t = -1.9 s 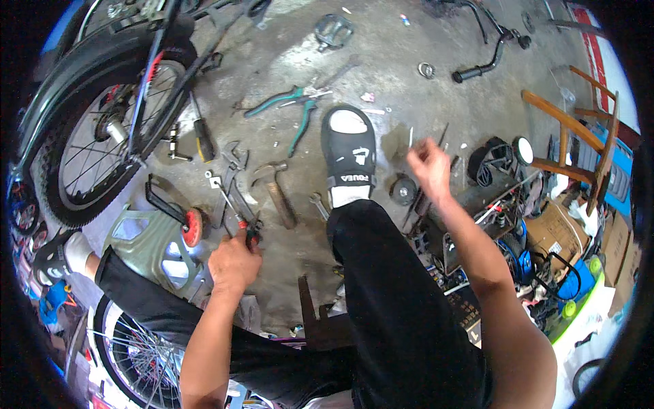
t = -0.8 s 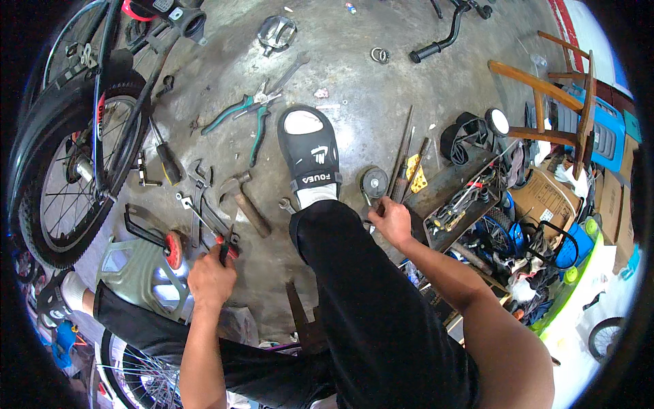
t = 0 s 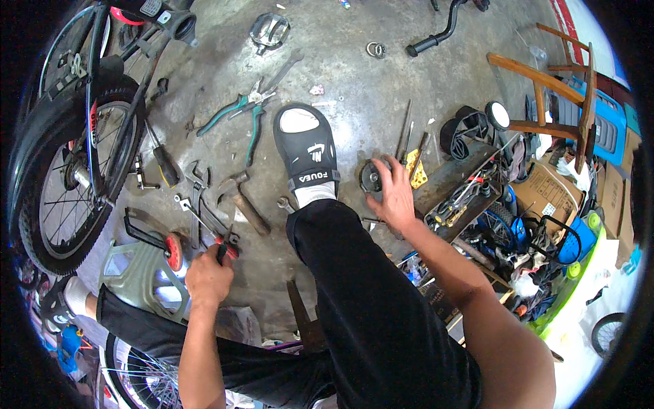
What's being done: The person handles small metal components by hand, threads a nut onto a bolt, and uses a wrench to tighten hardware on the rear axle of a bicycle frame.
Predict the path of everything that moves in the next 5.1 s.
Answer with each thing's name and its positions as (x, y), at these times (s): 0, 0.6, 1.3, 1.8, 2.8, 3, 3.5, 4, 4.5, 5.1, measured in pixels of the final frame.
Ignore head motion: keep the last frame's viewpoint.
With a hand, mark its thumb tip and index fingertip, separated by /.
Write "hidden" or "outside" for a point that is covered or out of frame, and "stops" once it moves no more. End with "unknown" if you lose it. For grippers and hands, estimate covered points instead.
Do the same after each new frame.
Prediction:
round metal disc with hub: (371, 178) (393, 161) (389, 161) (379, 165) (386, 172) (386, 172) (386, 172) (386, 172) hidden hidden
small green-handled pliers: (223, 248) (221, 249) (221, 248) (220, 250) (221, 249) (221, 249) (222, 250) (224, 245) (220, 244) (221, 267)
long silver bolt: hidden hidden hidden hidden (374, 141) (393, 110) (363, 107) (324, 104) stops
left hand: (224, 258)/(217, 250) (222, 256)/(216, 249) (222, 257)/(216, 250) (223, 257)/(216, 252) (225, 256)/(216, 251) (224, 257)/(215, 250) (226, 256)/(217, 250) (233, 254)/(222, 253) (233, 256)/(229, 255) (260, 280)/(237, 260)
right hand: (372, 193)/(378, 162) (393, 177)/(400, 145) (389, 171)/(391, 149) (390, 174)/(384, 158) (382, 151)/(385, 146) (394, 119)/(393, 118) (431, 39)/(432, 33) (352, 90)/(351, 79) (245, 151)/(227, 138) (242, 152)/(239, 141)

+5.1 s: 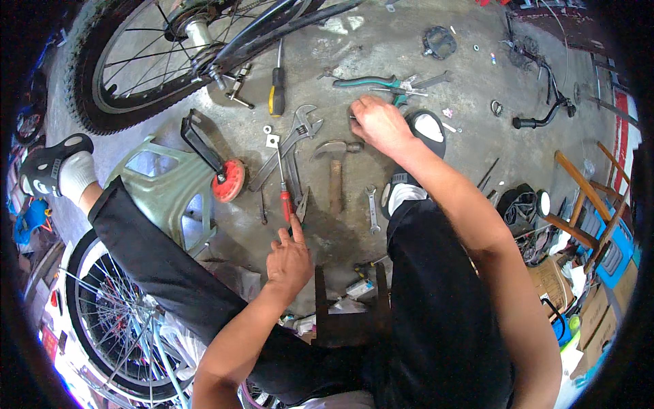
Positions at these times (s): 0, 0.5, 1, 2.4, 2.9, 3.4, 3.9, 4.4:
small silver sleeve nut: (353, 118) (325, 133) (302, 144) (309, 150) (310, 152) (308, 154) stops
left hand: (304, 253)/(290, 222) (307, 169)/(306, 155) (300, 155)/(296, 151) (293, 155)/(296, 147) (295, 156)/(299, 150) (294, 155)/(300, 151) (299, 158)/(304, 155) (295, 155)/(301, 157)
right hand: (358, 124)/(361, 113) (329, 141)/(329, 130) (309, 151)/(305, 138) (318, 156)/(316, 143) (317, 158)/(315, 145) (315, 159)/(313, 148) (314, 162)/(315, 153) (309, 163)/(309, 150)

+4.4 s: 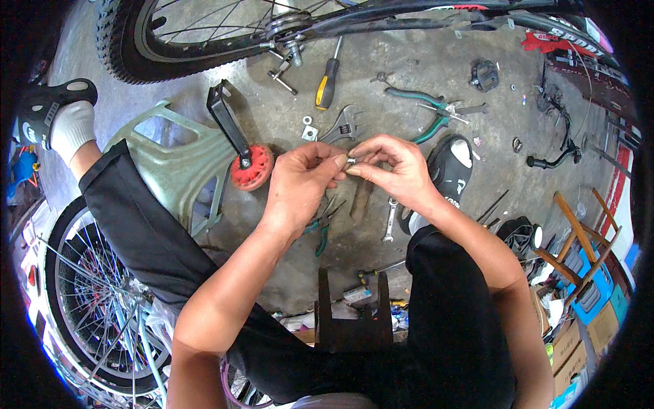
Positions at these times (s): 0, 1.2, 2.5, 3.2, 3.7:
small silver sleeve nut: hidden hidden (507, 173) (472, 228) (474, 221)
left hand: (341, 156)/(344, 158) (332, 166)/(337, 168) (327, 163)/(331, 167) (328, 164)/(330, 168) (331, 169)/(332, 173)
right hand: (353, 167)/(354, 153) (461, 125)/(461, 122) (505, 177)/(506, 174) (471, 234)/(475, 230) (475, 224)/(477, 224)

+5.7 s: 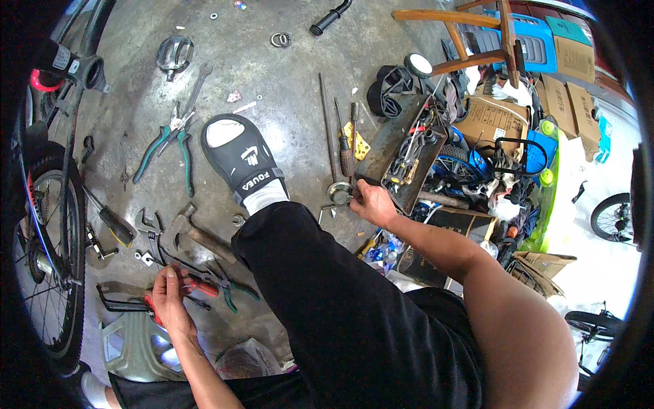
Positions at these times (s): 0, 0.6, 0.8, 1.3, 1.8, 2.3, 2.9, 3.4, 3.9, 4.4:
round metal disc with hub: (340, 192) (326, 178) (310, 156) stops
small silver sleeve nut: hidden hidden hidden hidden (324, 160) (200, 227) (177, 264) (187, 203) (320, 156) (324, 154)
small metal screw: hidden hidden hidden hidden hidden hidden (177, 266) (157, 276) hidden hidden
left hand: (167, 269)/(175, 265) (169, 269)/(176, 265) (170, 269)/(177, 264) (171, 269)/(178, 264) (171, 268)/(178, 263) (188, 271)/(187, 256) (176, 273)/(183, 267) (150, 282)/(167, 290) (157, 280)/(168, 283) (157, 280)/(167, 281)
right hand: (352, 202)/(360, 192) (339, 180)/(342, 179) (331, 164)/(332, 166) (323, 167)/(331, 158) (324, 164)/(330, 160) (212, 230)/(204, 220) (184, 264)/(172, 259) (192, 210)/(186, 199) (323, 161)/(328, 153) (324, 160)/(329, 150)

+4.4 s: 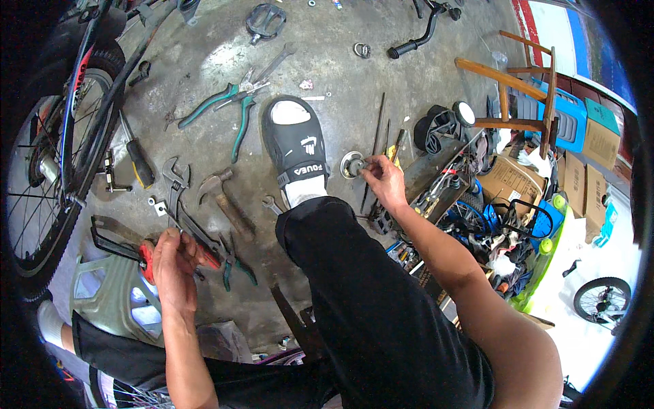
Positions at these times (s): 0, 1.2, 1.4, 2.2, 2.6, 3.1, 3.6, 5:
small silver sleeve nut: (363, 167) (209, 228) (212, 228) (210, 242) hidden hidden hidden hidden
small metal screw: hidden (207, 231) (208, 230) hidden hidden hidden (189, 210) hidden
left hand: (171, 232)/(180, 237) (204, 235)/(209, 233) (208, 235)/(210, 232) (208, 246)/(212, 241) (186, 231)/(193, 224) (190, 229)/(199, 225) (182, 219)/(192, 215) (147, 218)/(151, 214)
right hand: (362, 172)/(368, 164) (217, 231)/(210, 218) (218, 232)/(211, 218) (217, 247)/(213, 232) (302, 58)/(307, 52) (271, 85)/(273, 80) (108, 143)/(114, 136) (167, 113)/(176, 128)

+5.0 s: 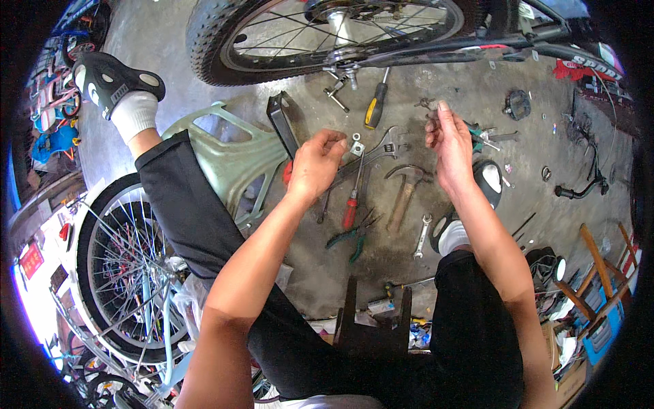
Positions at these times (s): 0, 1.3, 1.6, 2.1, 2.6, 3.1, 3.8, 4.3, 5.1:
yellow and black screwdriver: (377, 99) (391, 203) (373, 184) (372, 177) (361, 175) (361, 180) (364, 168) (359, 149) (377, 175)
small metal screw: hidden hidden (354, 87) (348, 76) (336, 69) (333, 71) (336, 71) (346, 76) (351, 74)
left hand: (345, 144)/(343, 143) (399, 225)/(394, 218) (385, 209)/(377, 198) (387, 201)/(378, 186) (370, 198)/(355, 176) (359, 157)/(356, 152) (379, 181)/(366, 152) (376, 184)/(366, 157) (381, 180)/(378, 166)
right hand: (443, 104)/(434, 116) (390, 137)/(380, 136) (359, 101)/(348, 107) (350, 86)/(342, 95) (347, 115)/(340, 126) (332, 124)/(340, 132) (337, 130)/(347, 132) (345, 157)/(361, 158) (362, 101)/(366, 110)

